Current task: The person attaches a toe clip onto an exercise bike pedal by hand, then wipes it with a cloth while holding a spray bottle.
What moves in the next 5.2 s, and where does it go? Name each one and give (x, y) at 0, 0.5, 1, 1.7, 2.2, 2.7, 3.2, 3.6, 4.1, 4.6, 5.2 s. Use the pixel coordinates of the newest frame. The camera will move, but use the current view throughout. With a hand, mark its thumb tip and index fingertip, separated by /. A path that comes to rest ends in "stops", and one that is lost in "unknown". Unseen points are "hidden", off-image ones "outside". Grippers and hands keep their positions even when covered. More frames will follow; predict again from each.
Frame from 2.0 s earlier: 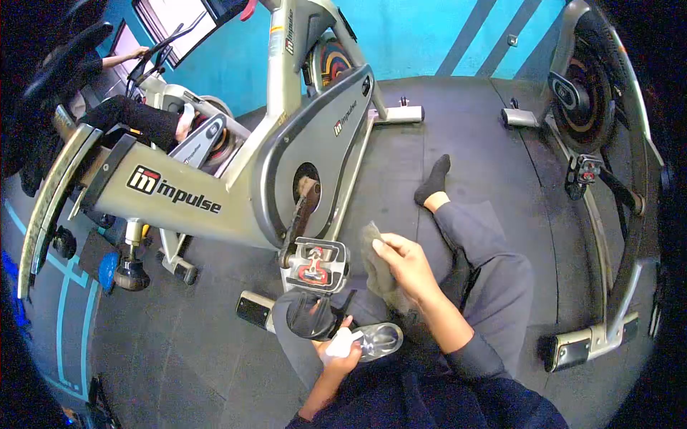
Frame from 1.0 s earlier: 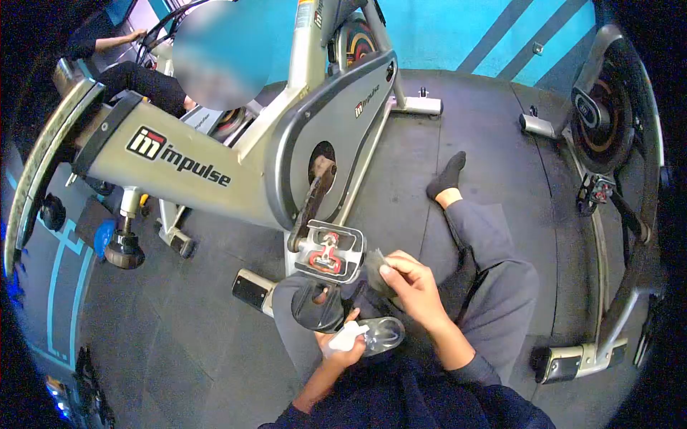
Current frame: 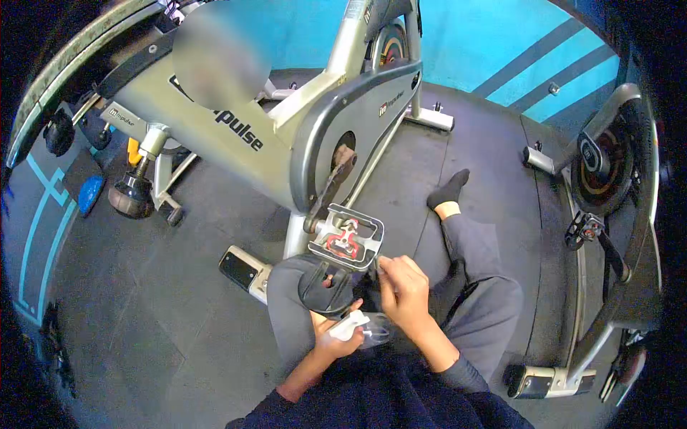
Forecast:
dark grey-green cloth: (376, 281) (364, 287) (364, 290) (367, 273) (371, 270) (371, 258) (374, 264) (408, 232) (376, 267) (388, 256) (393, 234)
left hand: (362, 327)/(360, 304) (362, 327)/(341, 290) (362, 326)/(361, 302) stops
right hand: (380, 272)/(380, 262) (368, 297)/(362, 276) (376, 294)/(369, 274) (382, 276)/(371, 254) (382, 277)/(375, 251) (383, 276)/(364, 252) (377, 262)/(366, 251) (420, 187)/(397, 176) (377, 256)/(368, 252) (395, 242)/(374, 241) (397, 208)/(390, 201)

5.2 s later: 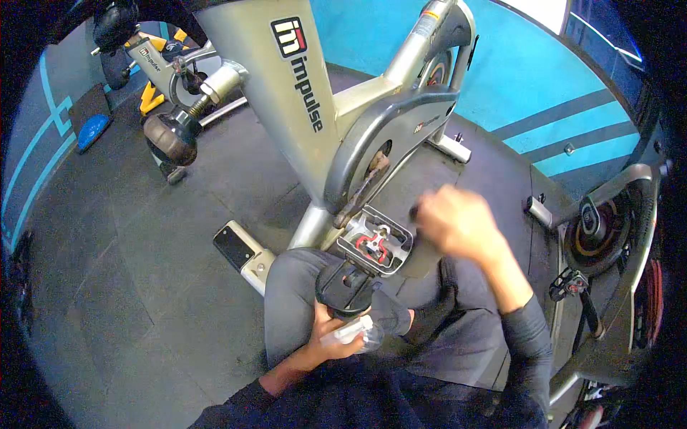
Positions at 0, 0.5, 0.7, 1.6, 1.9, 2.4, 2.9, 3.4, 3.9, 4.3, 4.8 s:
clear spray bottle with white trigger: (359, 332) (359, 333) (360, 333) (365, 334) (367, 337) (363, 332) (361, 333) (357, 342) (308, 299) (312, 282) (315, 286)
dark grey-green cloth: (421, 249) (397, 276) (422, 263) (479, 303) (472, 307) (459, 311) (437, 311) (421, 276) (413, 245) stops
left hand: (359, 335)/(366, 312) (359, 332)/(364, 314) (360, 332)/(366, 315) (365, 333)/(371, 310) (365, 335)/(369, 308) (363, 331)/(369, 311) (370, 330)/(374, 318) (367, 340)/(377, 320) (329, 290)/(333, 246) (332, 260)/(329, 227) (337, 266)/(336, 235)
right hand: (431, 226)/(425, 217) (414, 260)/(396, 253) (452, 234)/(445, 217) (470, 315)/(479, 298) (465, 314)/(470, 302) (451, 317)/(454, 306) (434, 311)/(434, 299) (391, 270)/(420, 236) (401, 243)/(411, 225) stops

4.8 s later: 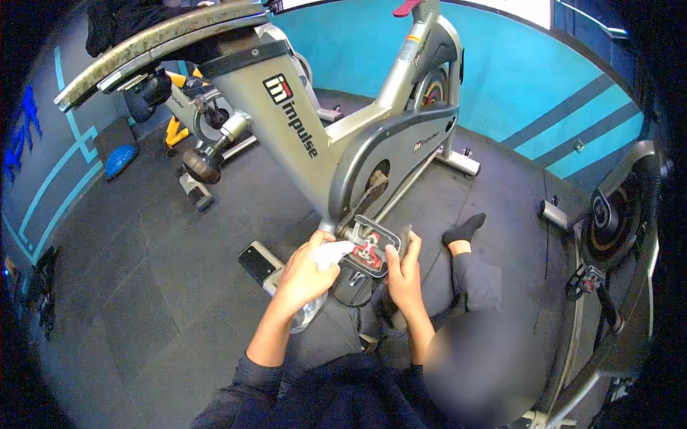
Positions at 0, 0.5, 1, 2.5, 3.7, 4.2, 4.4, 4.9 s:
clear spray bottle with white trigger: (317, 283) (315, 282) (315, 282) (317, 297) stops
dark grey-green cloth: (404, 245) (404, 243) (404, 242) (391, 258) (361, 237) (355, 232) (359, 227) (371, 228)
left hand: (335, 266)/(334, 240) (335, 264)/(332, 242) (334, 262)/(329, 243) (318, 307)/(341, 269) (324, 312)/(339, 271) stops
right hand: (390, 246)/(404, 230) (389, 247)/(404, 231) (390, 247)/(405, 230) (370, 219)/(373, 217) (358, 234)/(355, 230) (351, 238)/(346, 232) (359, 236)/(350, 232) (380, 238)/(358, 233)

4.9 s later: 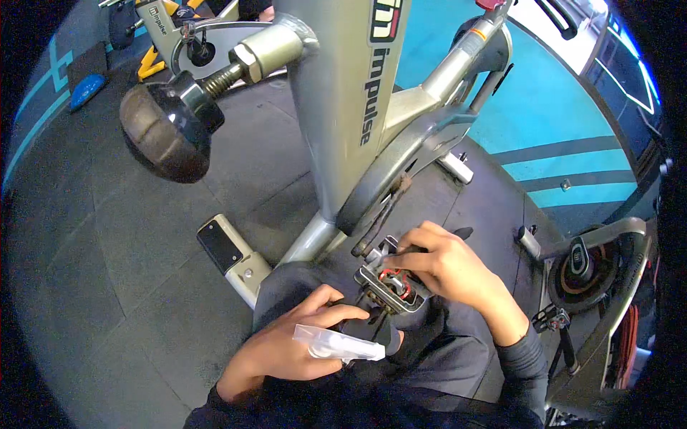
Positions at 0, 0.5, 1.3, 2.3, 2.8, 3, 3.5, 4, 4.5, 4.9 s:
dark grey-green cloth: (408, 257) (409, 264) (399, 274) (421, 323) (406, 314) (413, 326) (411, 287) (436, 327) (424, 282) (420, 283)
left hand: (339, 361)/(365, 316) (341, 361)/(365, 316) (337, 365)/(364, 320) (343, 358)/(363, 320) (341, 358)/(363, 319) (341, 358)/(363, 317) (338, 364)/(362, 323) (346, 346)/(363, 325) (347, 343)/(363, 326) (341, 345)/(362, 327)
right hand: (416, 272)/(392, 262) (416, 280)/(391, 265) (404, 294)/(385, 276) (444, 319)/(425, 291) (415, 315)/(393, 286) (433, 323)/(413, 292) (413, 306)/(397, 274) (433, 290)/(419, 264) (423, 301)/(408, 274) (421, 310)/(407, 276)

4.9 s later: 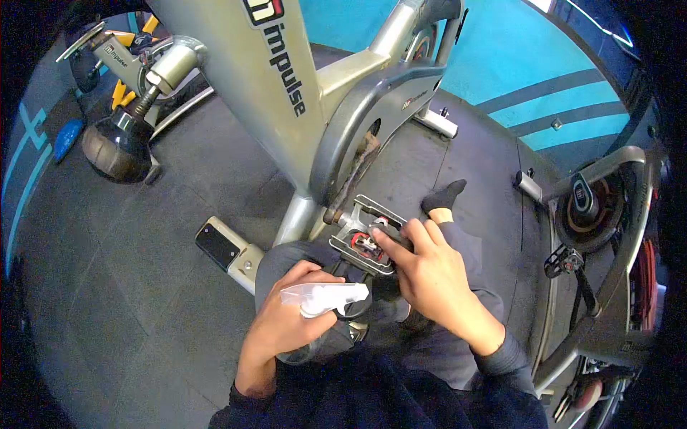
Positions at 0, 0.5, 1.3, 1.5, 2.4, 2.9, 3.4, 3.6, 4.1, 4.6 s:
dark grey-green cloth: (395, 238) (389, 236) (403, 253) (420, 262) (407, 253) (404, 252) (408, 255) (415, 264) (396, 244) (383, 231)
right hand: (403, 267)/(379, 234) (395, 257)/(372, 225) (412, 270)/(385, 239) (433, 285)/(403, 252) (419, 269)/(386, 237) (418, 272)/(381, 238) (418, 278)/(387, 242) (427, 288)/(397, 252) (405, 273)/(381, 234) (394, 251)/(367, 221)

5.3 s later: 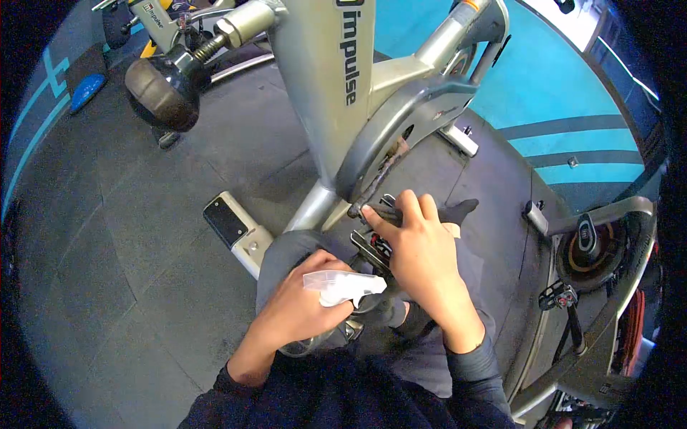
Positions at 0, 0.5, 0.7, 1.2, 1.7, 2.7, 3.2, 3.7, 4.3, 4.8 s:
clear spray bottle with white trigger: (332, 299) (331, 300) (331, 298) (331, 298) (330, 298) (326, 304) (326, 307) (326, 316) (318, 340) (318, 338)
dark grey-green cloth: (388, 216) (389, 213) (390, 230) (391, 231) (397, 219) (402, 211) (459, 293) (433, 289) (415, 302) (400, 302)
silver and red bike pedal with black toe clip: (380, 241) (379, 241) (379, 240) (380, 240) (381, 240) (383, 239) (391, 242) (397, 246) (390, 243) (396, 230)
left hand: (349, 299)/(357, 283) (344, 301)/(356, 284) (345, 301)/(356, 285) (346, 302)/(358, 286) (349, 302)/(353, 286) (349, 301)/(357, 280) (343, 296)/(353, 279) (336, 307)/(352, 272) (326, 333)/(332, 261) (325, 344)/(359, 282)
right hand: (393, 239)/(371, 213) (391, 236)/(374, 209) (396, 253)/(377, 225) (392, 252)/(378, 224) (399, 244)/(386, 215) (398, 242)/(391, 211) (452, 256)/(454, 236) (434, 263)/(430, 246) (430, 255)/(425, 242) (424, 250)/(399, 246)

